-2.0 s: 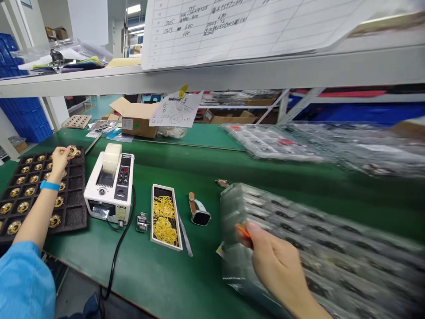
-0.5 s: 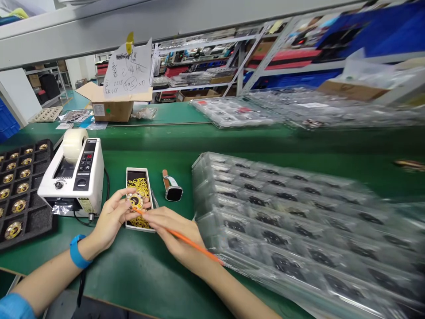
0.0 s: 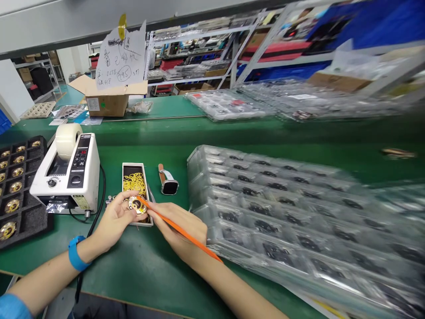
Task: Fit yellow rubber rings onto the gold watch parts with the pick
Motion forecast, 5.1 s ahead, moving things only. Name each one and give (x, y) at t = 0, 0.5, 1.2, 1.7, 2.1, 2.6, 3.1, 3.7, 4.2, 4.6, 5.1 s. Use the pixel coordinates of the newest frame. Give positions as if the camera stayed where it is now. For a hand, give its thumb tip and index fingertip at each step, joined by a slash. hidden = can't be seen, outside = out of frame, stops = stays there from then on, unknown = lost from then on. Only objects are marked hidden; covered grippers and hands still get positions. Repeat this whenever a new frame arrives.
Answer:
orange plastic pick: (179, 229) (170, 235) (162, 242) (187, 222) (151, 227) (153, 215) (132, 216) outside outside (172, 186) (164, 202)
gold watch case: (137, 205) (136, 206) (134, 205) (132, 214) (135, 213) (135, 206) (122, 195) (122, 194) (130, 200) (132, 197) (140, 207)
round metal watch back: hidden hidden hidden hidden hidden hidden hidden hidden hidden (145, 194) (141, 206)
left hand: (143, 209)/(140, 194) (141, 208)/(139, 196) (139, 207)/(140, 196) (145, 215)/(136, 209) (140, 221)/(143, 202) (136, 212)/(137, 198) (123, 191)/(117, 187) (117, 185)/(119, 185) (129, 194)/(129, 188) (135, 200)/(133, 184) (142, 211)/(145, 195)
right hand: (152, 211)/(143, 206) (150, 217)/(136, 210) (148, 221)/(131, 217) (172, 208)/(154, 205) (144, 213)/(140, 211) (142, 215)/(143, 217) (141, 220)/(134, 206) outside outside (152, 193)/(153, 198) (145, 206)/(146, 211)

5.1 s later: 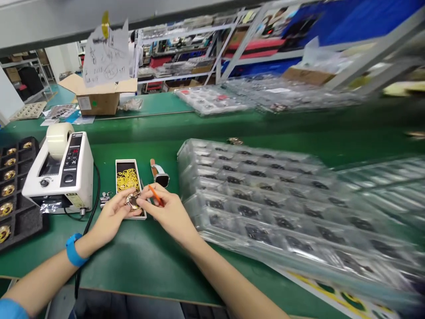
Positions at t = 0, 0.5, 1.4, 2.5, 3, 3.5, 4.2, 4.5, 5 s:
orange plastic pick: (155, 195) (153, 198) (154, 237) (149, 224) (162, 220) (150, 233) (157, 207) (151, 211) (156, 221)
gold watch case: (133, 202) (134, 201) (118, 203) (127, 206) (129, 211) (122, 208) (125, 202) (131, 205) (130, 200)
round metal watch back: (134, 200) (134, 201) (118, 202) (127, 205) (129, 211) (122, 208) (125, 202) (127, 201) (130, 200)
left hand: (134, 205)/(137, 190) (138, 205)/(139, 192) (129, 202)/(123, 203) (134, 211)/(137, 204) (135, 203)/(126, 204) (136, 211)/(129, 211) (130, 201)/(129, 203) (127, 209)/(137, 202) (47, 209)/(52, 216)
right hand: (138, 200)/(139, 205) (139, 199)/(141, 206) (138, 216)/(133, 215) (137, 208)/(134, 207) (145, 202)/(142, 199) (136, 210)/(135, 219) (137, 196)/(149, 216) (132, 201)/(141, 214) (132, 210)/(136, 215)

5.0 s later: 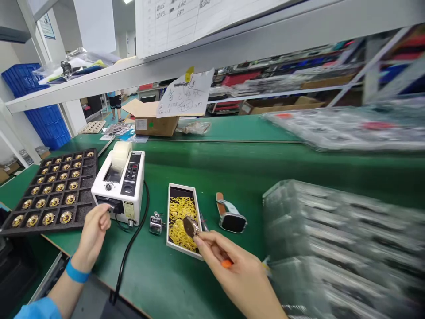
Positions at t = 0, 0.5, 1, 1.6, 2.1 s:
orange plastic pick: (226, 263) (222, 238) (214, 236) (213, 236) (219, 237)
gold watch case: (191, 227) (191, 230) (191, 237) (190, 239) (190, 233)
round metal watch back: (191, 227) (191, 230) (191, 237) (190, 239) (190, 233)
left hand: (109, 205)/(109, 213) (173, 220)/(166, 231) (185, 234)/(183, 246) (184, 235)/(180, 246) (173, 224)/(169, 234)
right hand: (193, 238)/(197, 247) (206, 231)/(204, 243) (199, 235)/(198, 247) (200, 236)/(200, 248) (205, 235)/(202, 246)

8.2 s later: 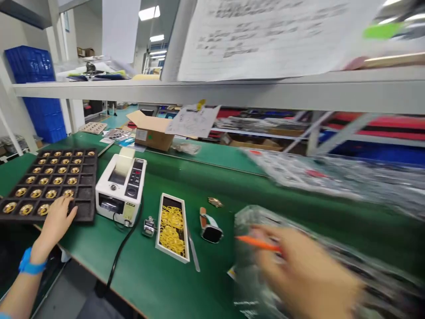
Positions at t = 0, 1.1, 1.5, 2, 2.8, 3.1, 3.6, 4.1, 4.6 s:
orange plastic pick: (259, 244) (236, 256) (214, 263) (199, 276) (220, 271) (232, 275) (190, 262) (201, 261) (191, 256)
gold watch case: (68, 194) (167, 227) (168, 224) (168, 227) (168, 233) (169, 236) (171, 239) (176, 239) (177, 242)
left hand: (76, 206)/(75, 201) (173, 222)/(171, 218) (171, 222)/(170, 215) (173, 226)/(171, 217) (176, 241)/(175, 227) (180, 242)/(177, 233) (175, 249)/(181, 235) (171, 249)/(182, 234) (177, 253)/(186, 235)
right hand: (254, 234)/(247, 229) (216, 241)/(200, 242) (192, 245)/(184, 246) (183, 258)/(175, 246) (201, 251)/(190, 239) (220, 258)/(199, 245) (183, 245)/(179, 244) (184, 246)/(185, 254) (185, 242)/(180, 245)

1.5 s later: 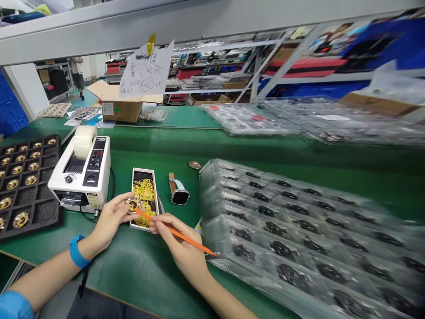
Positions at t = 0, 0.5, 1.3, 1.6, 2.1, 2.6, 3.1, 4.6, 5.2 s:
orange plastic pick: (176, 233) (163, 252) (179, 243) (191, 243) (156, 238) (164, 233) (157, 230) (295, 257) (173, 212)
gold watch case: (133, 205) (133, 207) (134, 214) (134, 218) (138, 219) (142, 218) (143, 221) (137, 214) (143, 218)
left hand: (134, 203)/(135, 193) (136, 207)/(137, 196) (142, 220)/(141, 204) (145, 221)/(142, 211) (142, 228)/(147, 211) (139, 228)/(148, 209) (143, 232)/(151, 210) (139, 213)/(141, 204) (147, 224)/(149, 206)
right hand: (155, 221)/(148, 223) (149, 236)/(138, 229) (163, 225)/(151, 218) (180, 228)/(161, 220) (148, 222)/(145, 223) (149, 223)/(150, 231) (150, 218)/(147, 222) (307, 256)/(278, 249) (149, 213)/(153, 220)

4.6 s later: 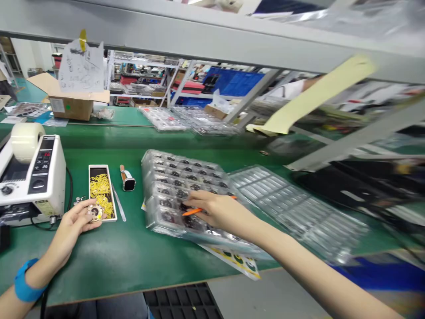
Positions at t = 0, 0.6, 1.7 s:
orange plastic pick: (194, 211) (123, 202) (120, 209)
left hand: (96, 210)/(98, 201) (103, 219)/(105, 201) (106, 221)/(106, 205)
right hand: (198, 208)/(187, 208) (105, 208)/(109, 213) (107, 210)/(108, 217)

